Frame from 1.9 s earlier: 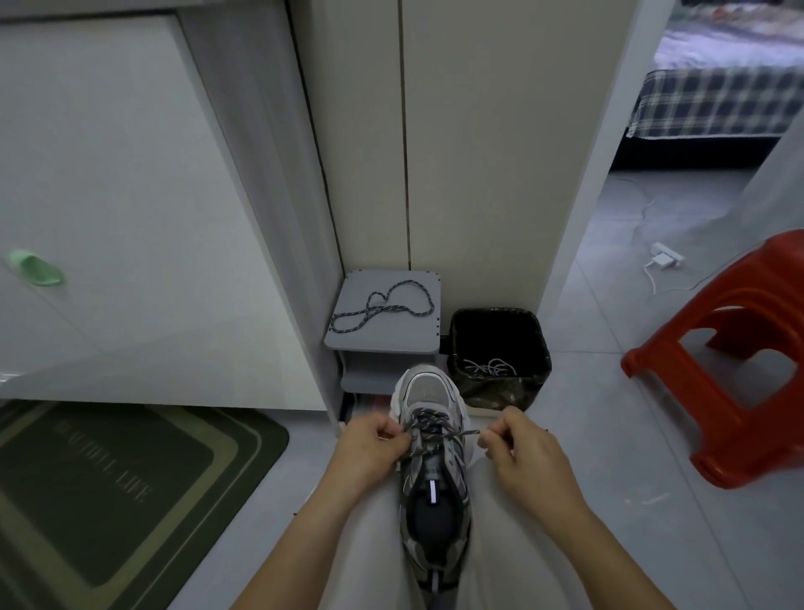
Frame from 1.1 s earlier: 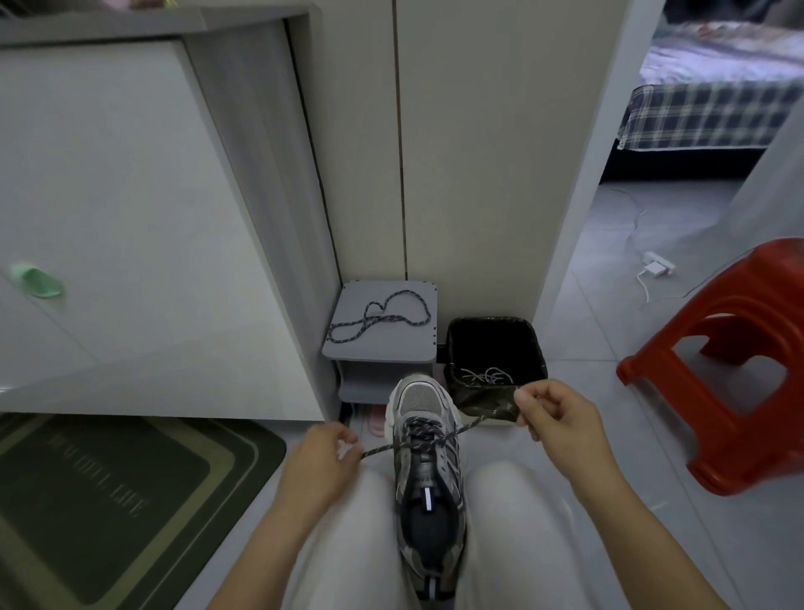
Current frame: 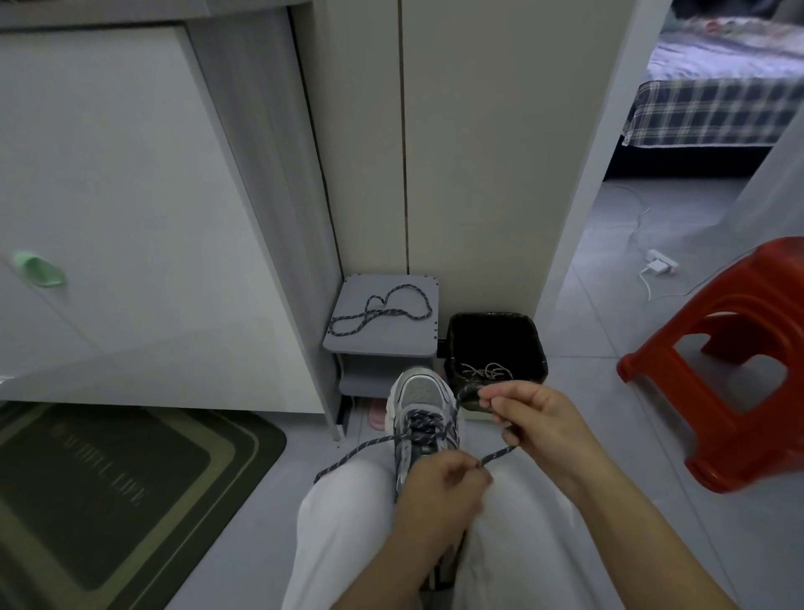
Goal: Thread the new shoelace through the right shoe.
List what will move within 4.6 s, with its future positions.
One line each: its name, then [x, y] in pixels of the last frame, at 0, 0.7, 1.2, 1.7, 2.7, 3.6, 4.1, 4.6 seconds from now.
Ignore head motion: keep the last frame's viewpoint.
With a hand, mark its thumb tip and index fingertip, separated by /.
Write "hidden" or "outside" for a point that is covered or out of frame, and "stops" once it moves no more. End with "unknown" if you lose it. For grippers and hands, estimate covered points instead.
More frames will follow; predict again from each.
grey and black right sneaker: [425, 447] [425, 447] [425, 447] [432, 474] stops
left hand: [490, 468]/[496, 479] [502, 488]/[506, 510] [460, 470]/[452, 497] [431, 470]/[435, 458] [420, 449]/[425, 453] [430, 445]/[430, 423] [377, 453]/[377, 467] [394, 437]/[397, 426]
right hand: [491, 404]/[478, 396] [489, 404]/[491, 430] [457, 457]/[442, 451] [455, 445]/[451, 443] [468, 459]/[473, 441] [446, 436]/[453, 435] [436, 463]/[449, 450] [438, 439]/[447, 444]

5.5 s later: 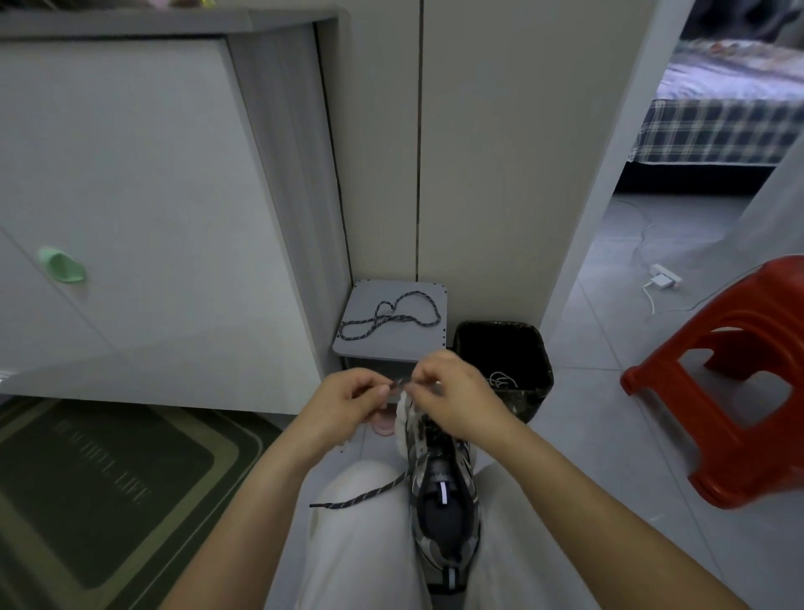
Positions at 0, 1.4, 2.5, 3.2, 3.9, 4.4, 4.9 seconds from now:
dark striped shoelace: [425, 434] [423, 428] [444, 438] [438, 435] [442, 441] stops
left hand: [386, 387]/[395, 392] [414, 435]/[411, 433] [422, 448]/[409, 406] [417, 446]/[414, 440] [391, 461]/[387, 468] [378, 450]/[380, 454] [434, 453]/[424, 421]
right hand: [403, 383]/[411, 390] [428, 451]/[422, 439] [550, 443]/[555, 454] [469, 446]/[480, 451] [552, 436]/[551, 436] [548, 445]/[563, 456] [499, 434]/[508, 452]

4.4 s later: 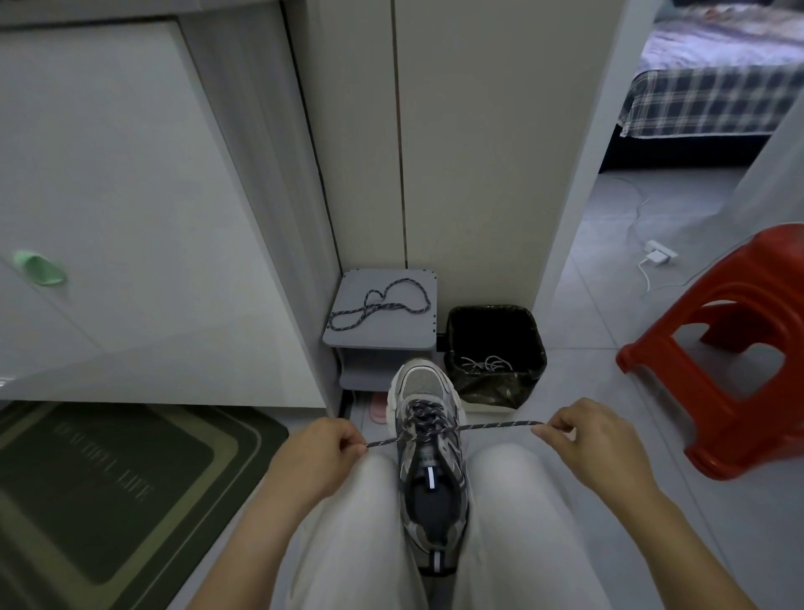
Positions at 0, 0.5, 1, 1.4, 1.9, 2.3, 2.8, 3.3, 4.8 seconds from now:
dark striped shoelace: [427, 425] [430, 423] [428, 424] [428, 422] [428, 420] [420, 426] [422, 427] [399, 428] [413, 415]
left hand: [364, 438]/[366, 442] [420, 438]/[410, 408] [423, 444]/[408, 414] [436, 463]/[436, 451] [432, 451]/[434, 458] [331, 450]/[330, 457] [350, 436]/[350, 425] [391, 411]/[386, 415] [401, 433]/[399, 432]
right hand: [533, 426]/[549, 437] [483, 417]/[492, 434] [468, 439]/[457, 425] [446, 440]/[443, 435] [444, 431]/[451, 437] [442, 443]/[449, 443] [441, 445]/[440, 446] [398, 428]/[399, 423] [416, 451]/[410, 442]

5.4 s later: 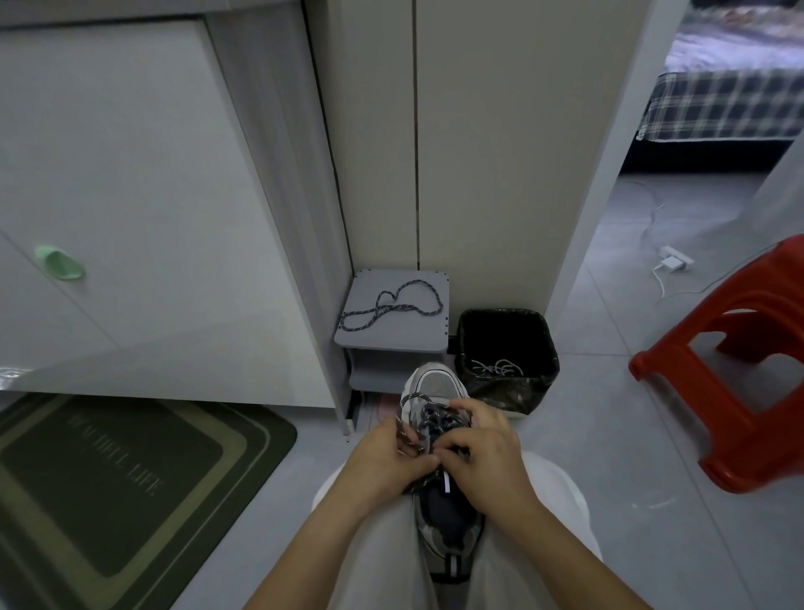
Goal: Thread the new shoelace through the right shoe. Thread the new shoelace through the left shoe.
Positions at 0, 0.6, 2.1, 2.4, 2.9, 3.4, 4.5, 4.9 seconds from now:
grey and black right sneaker: [441, 474] [444, 473] [443, 475] [458, 463] [497, 525] [477, 528] hidden hidden
grey and black left sneaker: hidden hidden hidden [420, 555] [413, 519] [405, 554] [454, 492] [461, 497]
dark striped shoelace: [431, 421] [441, 433] [439, 436] [457, 425] [497, 504] [476, 516] hidden hidden
left hand: [440, 458]/[418, 440] [418, 455]/[415, 436] [415, 463]/[414, 453] [438, 442]/[434, 429] [409, 492]/[401, 494] [400, 528]/[391, 532] [430, 468]/[414, 488] [446, 472]/[426, 496]
right hand: [433, 454]/[432, 452] [499, 425]/[509, 427] [439, 457]/[470, 449] [480, 431]/[485, 433] [508, 513]/[510, 529] [494, 526]/[491, 522] [484, 476]/[512, 498] [484, 480]/[521, 507]

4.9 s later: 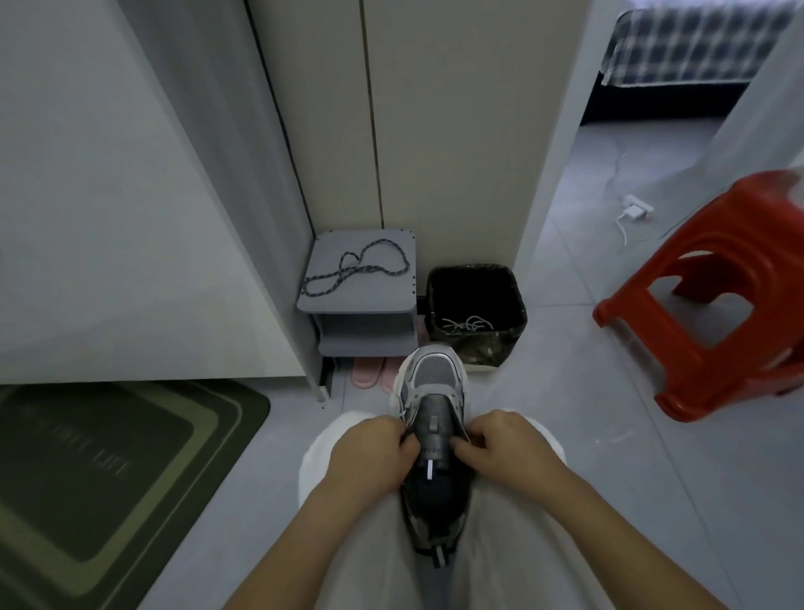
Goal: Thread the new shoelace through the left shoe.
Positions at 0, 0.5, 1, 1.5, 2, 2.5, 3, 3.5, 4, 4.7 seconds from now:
dark striped shoelace: [357, 267] [357, 267] [360, 264] [393, 233] [388, 189] [344, 246] [307, 293] [391, 364] stops
left hand: [415, 427]/[396, 452] [348, 312]/[352, 314] [356, 260]/[349, 257] [392, 213]/[388, 227] [337, 248]/[329, 261] [328, 210]/[335, 233] [235, 238]/[240, 247] [419, 408]/[425, 409] [425, 398]/[421, 392] [428, 399]/[424, 393]
right hand: [452, 432]/[489, 454] [422, 321]/[425, 320] [424, 308]/[421, 303] [409, 245]/[411, 251] [450, 235]/[452, 247] [444, 303]/[445, 308] [497, 335]/[502, 355] [454, 376]/[465, 373] [441, 381]/[455, 376] [431, 387]/[454, 387]

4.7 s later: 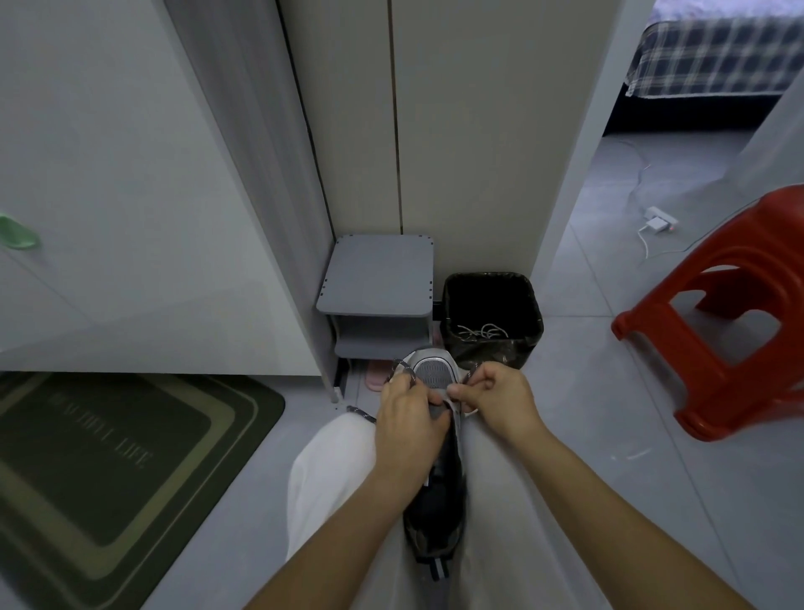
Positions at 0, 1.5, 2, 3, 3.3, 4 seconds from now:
dark striped shoelace: [404, 370] [409, 364] [406, 364] [403, 399] [355, 425] [358, 424]
left hand: [442, 402]/[439, 396] [431, 401]/[431, 406] [433, 438]/[435, 425] [426, 455]/[404, 447] [442, 408]/[424, 400] [442, 437]/[432, 446]
right hand: [446, 391]/[469, 391] [449, 389]/[457, 384] [445, 393]/[445, 392] [443, 377]/[456, 383] [462, 367]/[471, 385] [445, 359]/[440, 342]

